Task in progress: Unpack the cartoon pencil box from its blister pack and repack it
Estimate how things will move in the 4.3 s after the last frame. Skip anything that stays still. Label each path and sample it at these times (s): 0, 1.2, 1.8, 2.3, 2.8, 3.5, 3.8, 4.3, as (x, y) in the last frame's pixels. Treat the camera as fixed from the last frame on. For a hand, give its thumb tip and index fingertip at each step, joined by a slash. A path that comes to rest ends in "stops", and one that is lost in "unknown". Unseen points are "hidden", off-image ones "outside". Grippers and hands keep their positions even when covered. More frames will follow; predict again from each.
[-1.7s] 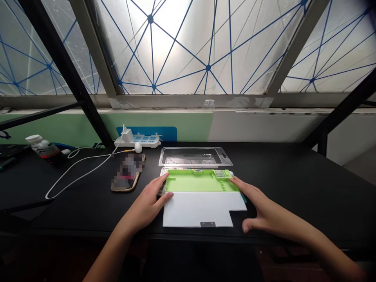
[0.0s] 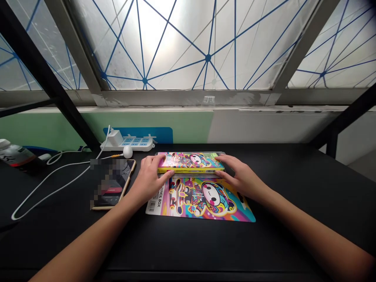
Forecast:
green cartoon pencil box: (190, 162) (178, 161) (179, 162) (176, 177) (179, 178) (178, 178) (180, 181) (197, 181)
printed cartoon backing card: (200, 199) (207, 211) (228, 196) (243, 184) (258, 184) (259, 184) (245, 190) (257, 186)
clear plastic blister tray: (194, 174) (182, 164) (182, 162) (179, 179) (184, 179) (183, 179) (183, 182) (195, 183)
left hand: (171, 170)/(166, 156) (176, 169)/(170, 154) (179, 168)/(178, 158) (186, 182)/(182, 166) (185, 183)/(186, 167) (185, 183)/(186, 168) (195, 187)/(193, 171) (173, 158)/(178, 157)
right hand: (219, 171)/(216, 159) (198, 196)/(200, 190) (219, 173)/(226, 175) (224, 167)/(227, 169) (229, 167)/(231, 170) (227, 167)/(230, 168) (217, 170)/(221, 174) (230, 170)/(233, 172)

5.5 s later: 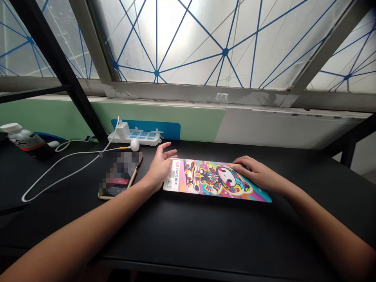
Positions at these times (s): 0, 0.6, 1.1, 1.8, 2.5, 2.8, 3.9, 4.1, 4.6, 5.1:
green cartoon pencil box: hidden hidden (199, 167) (200, 172) (207, 170) (203, 173) hidden hidden (194, 171) (193, 169)
printed cartoon backing card: (213, 179) (209, 175) (198, 177) (199, 189) (206, 164) (203, 166) (225, 174) (225, 173) (245, 175) (251, 176)
clear plastic blister tray: hidden hidden (199, 163) (201, 172) (206, 173) (203, 176) (162, 160) (161, 160) (196, 172) (196, 170)
left hand: (172, 162)/(171, 145) (172, 149)/(172, 148) (170, 142)/(179, 150) (187, 183)/(196, 161) (192, 174)/(195, 158) (192, 180)/(191, 170) (197, 187)/(189, 159) (196, 187)/(188, 160) (197, 187)/(189, 160) (187, 174)/(185, 160)
right hand: (231, 165)/(230, 165) (230, 167)/(237, 163) (230, 174)/(235, 179) (220, 186)/(221, 166) (226, 177)/(225, 164) (223, 181)/(220, 172) (239, 187)/(232, 174) (220, 190)/(215, 166) (234, 190)/(223, 173) (223, 184)/(210, 167)

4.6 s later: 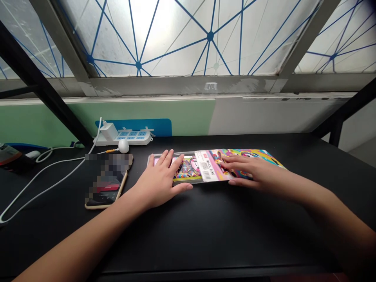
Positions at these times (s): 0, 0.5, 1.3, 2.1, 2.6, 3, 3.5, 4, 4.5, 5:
green cartoon pencil box: (188, 168) (187, 165) (183, 157) (189, 161) (189, 160) (190, 161) (192, 160) (192, 161) (191, 161) (198, 155)
printed cartoon backing card: (240, 165) (246, 166) (219, 210) (198, 199) (201, 194) (200, 190) stops
clear plastic blister tray: (190, 168) (190, 166) (187, 157) (193, 161) (193, 160) (194, 161) (195, 160) (195, 163) (194, 171) (195, 164)
left hand: (192, 184)/(182, 156) (181, 171)/(178, 157) (175, 161)/(171, 149) (184, 175)/(177, 154) (182, 168)/(180, 156) (180, 167)/(180, 155) (178, 168)/(180, 155) (181, 167)/(180, 154) (177, 161)/(174, 146) (173, 167)/(170, 153)
right hand: (230, 182)/(218, 166) (218, 177)/(205, 161) (189, 238)/(173, 211) (162, 228)/(155, 192) (168, 220)/(165, 212) (166, 207)/(167, 202) (177, 188)/(179, 189) (205, 166)/(204, 154) (205, 167)/(209, 152) (218, 164)/(220, 153)

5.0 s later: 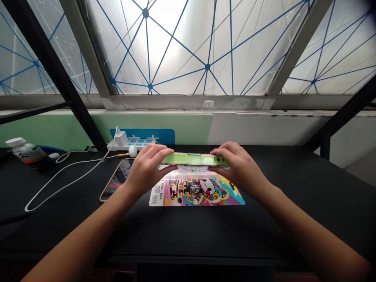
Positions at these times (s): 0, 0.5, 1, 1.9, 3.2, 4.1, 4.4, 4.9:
green cartoon pencil box: (195, 159) (193, 198) (196, 199) (198, 197) (191, 196) (194, 193) (191, 191) (190, 193)
left hand: (175, 168)/(173, 156) (163, 215)/(162, 191) (163, 219)/(160, 186) (165, 214)/(160, 190) (163, 209)/(155, 174) (163, 210)/(156, 181) (151, 198)/(154, 179) (163, 211)/(149, 175)
right hand: (212, 168)/(213, 158) (221, 209)/(218, 196) (221, 217)/(216, 192) (237, 209)/(227, 189) (189, 183)/(191, 183) (232, 225)/(222, 178) (227, 199)/(221, 174) (225, 205)/(223, 178)

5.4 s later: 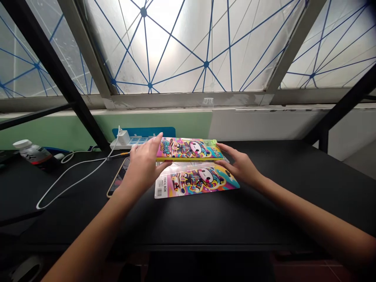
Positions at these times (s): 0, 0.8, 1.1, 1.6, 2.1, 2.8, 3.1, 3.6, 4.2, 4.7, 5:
green cartoon pencil box: (188, 149) (188, 159) (189, 158) (184, 156) (185, 157) (183, 159) (180, 164) (182, 175) (181, 174) (183, 176) (185, 176)
printed cartoon backing card: (195, 180) (195, 180) (199, 180) (205, 188) (205, 189) (217, 195) (239, 169) (248, 175) (253, 172) (246, 176) (242, 178)
clear plastic blister tray: (189, 163) (191, 158) (193, 157) (188, 155) (188, 157) (186, 159) (183, 163) (185, 175) stops
left hand: (168, 160)/(162, 136) (184, 172)/(178, 154) (182, 169)/(185, 157) (182, 169)/(179, 154) (182, 166)/(180, 156) (181, 165)/(179, 161) (184, 170)/(180, 166) (186, 176)/(183, 168) (185, 176)/(184, 167) (190, 177)/(188, 169) (193, 174)/(192, 168)
right hand: (218, 161)/(216, 145) (207, 179)/(200, 169) (197, 209)/(186, 181) (198, 187)/(196, 176) (197, 184)/(200, 178) (207, 173)/(213, 171) (226, 156)/(231, 160) (217, 162)/(221, 167) (221, 159)/(227, 163) (214, 159)/(220, 164) (210, 161)/(216, 167)

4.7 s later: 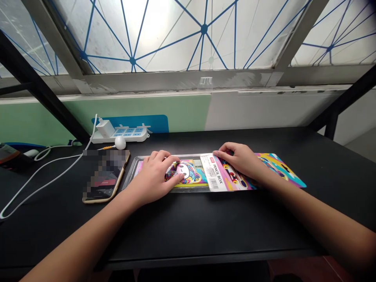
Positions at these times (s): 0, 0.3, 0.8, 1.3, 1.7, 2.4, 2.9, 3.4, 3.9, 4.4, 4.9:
green cartoon pencil box: (175, 172) (176, 174) (187, 172) (158, 174) hidden hidden (187, 156) (184, 165) (184, 166) (186, 162) (184, 160)
printed cartoon backing card: (251, 172) (246, 174) (248, 170) (215, 171) (199, 171) (194, 172) (187, 162) (186, 182) (185, 182) (186, 145) (184, 154)
clear plastic blister tray: (177, 174) (179, 175) (190, 173) (153, 178) hidden hidden (186, 153) (184, 163) stops
left hand: (183, 174)/(181, 163) (186, 172)/(186, 163) (161, 146)/(166, 146) (142, 140)/(161, 142) (163, 149)/(163, 145) (174, 165)/(171, 150) (170, 164)/(166, 167) (177, 173)/(175, 156) (177, 180)/(176, 155) (181, 174)/(178, 144) (171, 165)/(165, 159)
right hand: (213, 151)/(219, 157) (207, 153)/(214, 160) (223, 165)/(220, 152) (177, 168)/(179, 155) (164, 169)/(167, 156) (203, 156)/(212, 153) (205, 162)/(213, 163) (204, 179)/(199, 173) (196, 183)/(192, 166) (202, 168)/(204, 143) (203, 165)/(201, 157)

